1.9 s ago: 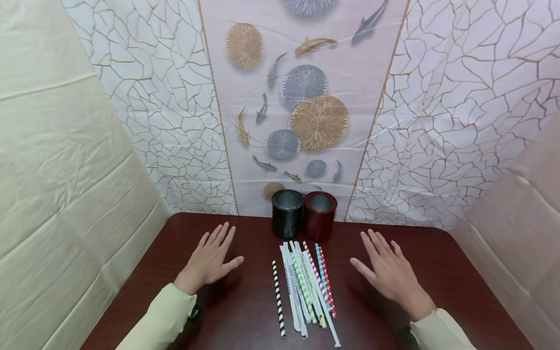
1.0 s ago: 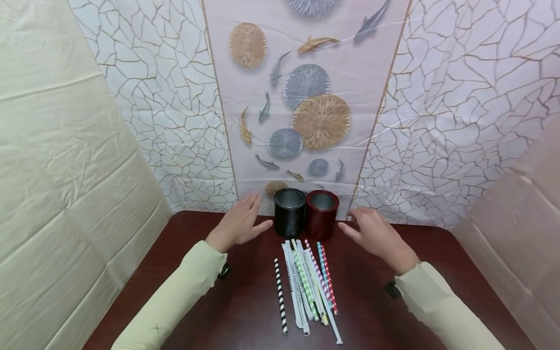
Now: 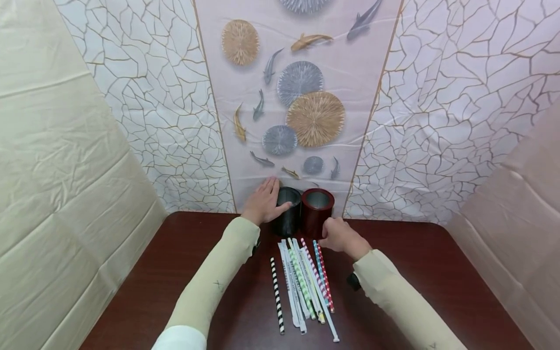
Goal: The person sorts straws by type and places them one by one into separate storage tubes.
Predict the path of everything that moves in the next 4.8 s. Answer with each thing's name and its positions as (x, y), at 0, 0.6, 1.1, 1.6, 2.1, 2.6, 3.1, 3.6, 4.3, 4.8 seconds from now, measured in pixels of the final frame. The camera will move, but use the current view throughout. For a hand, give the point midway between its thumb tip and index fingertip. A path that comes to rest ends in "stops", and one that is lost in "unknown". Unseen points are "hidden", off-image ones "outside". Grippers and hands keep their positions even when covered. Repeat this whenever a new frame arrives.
red polka-dot straw: (326, 277) (326, 277) (327, 277) (328, 276) (329, 275) (331, 269) (333, 257) (328, 228) (307, 172) (292, 176)
right hand: (330, 241) (329, 253) (329, 254) (329, 254) (329, 253) (330, 246) (334, 233) (332, 204) (317, 153) (304, 160)

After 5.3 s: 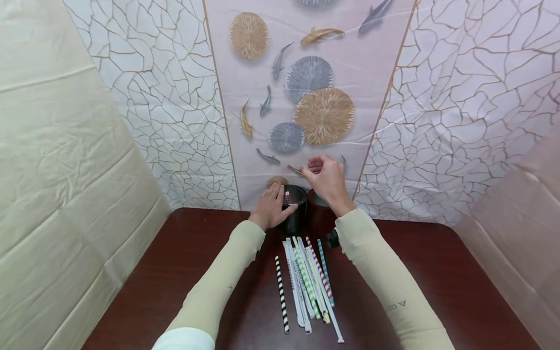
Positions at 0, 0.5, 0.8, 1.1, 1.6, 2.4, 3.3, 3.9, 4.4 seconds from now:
right hand: (310, 164) (321, 173) (328, 182) (333, 198) (336, 230) (332, 256) stops

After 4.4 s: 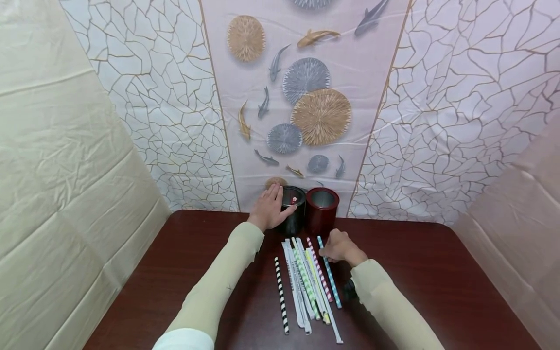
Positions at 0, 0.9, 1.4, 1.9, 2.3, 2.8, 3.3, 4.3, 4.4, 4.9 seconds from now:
blue polka-dot straw: (329, 272) (336, 254) (337, 228) (331, 209) (326, 195) (317, 175) (310, 167) (298, 184) (289, 200) (289, 200)
right hand: (329, 254) (335, 235) (337, 210) (331, 191) (328, 178) (321, 161) (316, 157) (304, 171) (303, 172) (311, 176)

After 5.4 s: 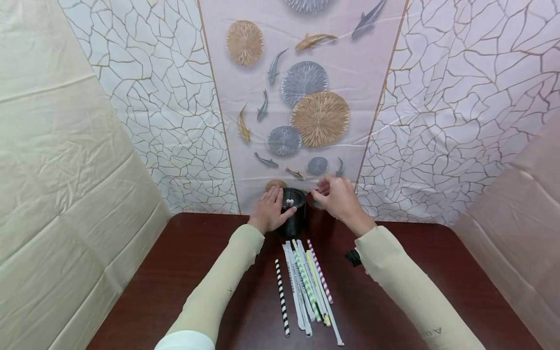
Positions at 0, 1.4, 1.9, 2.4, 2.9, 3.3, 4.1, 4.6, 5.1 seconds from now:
pink striped straw: (320, 271) (320, 271) (320, 271) (320, 270) (321, 270) (322, 272) (326, 261) (326, 237) (321, 205)
right hand: (319, 189) (321, 242) (319, 248) (319, 249) (319, 249) (320, 251) (323, 241) (322, 216) (320, 183)

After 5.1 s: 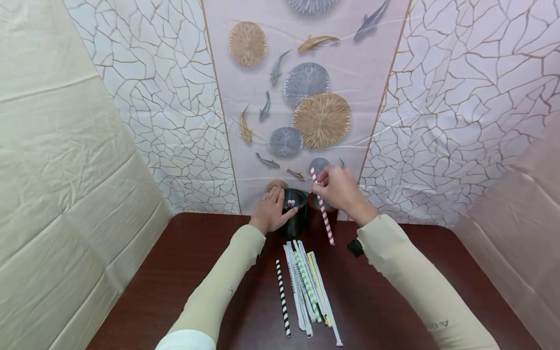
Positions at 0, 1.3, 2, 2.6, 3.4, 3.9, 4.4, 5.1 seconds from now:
pink striped straw: (322, 206) (300, 181) (301, 200) stops
right hand: (321, 184) (306, 167) (308, 175) (312, 208) (317, 256) (316, 260) (314, 255) (317, 249)

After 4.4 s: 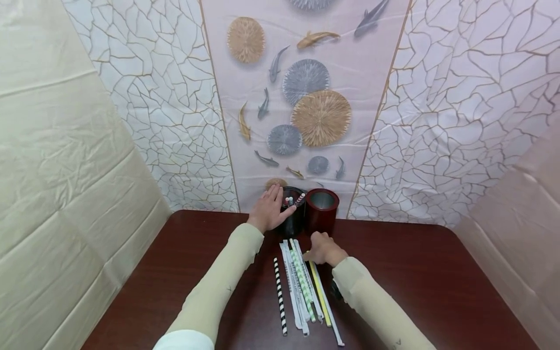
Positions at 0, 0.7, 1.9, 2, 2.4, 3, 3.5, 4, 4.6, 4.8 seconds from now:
yellow straw: (319, 290) (321, 283) (325, 239) (325, 235) (321, 208) (309, 167) (299, 165) (292, 185) (294, 199) (294, 199)
right hand: (312, 254) (316, 248) (320, 204) (320, 200) (321, 175) (318, 141) (311, 146) (305, 163) (312, 174) (312, 180)

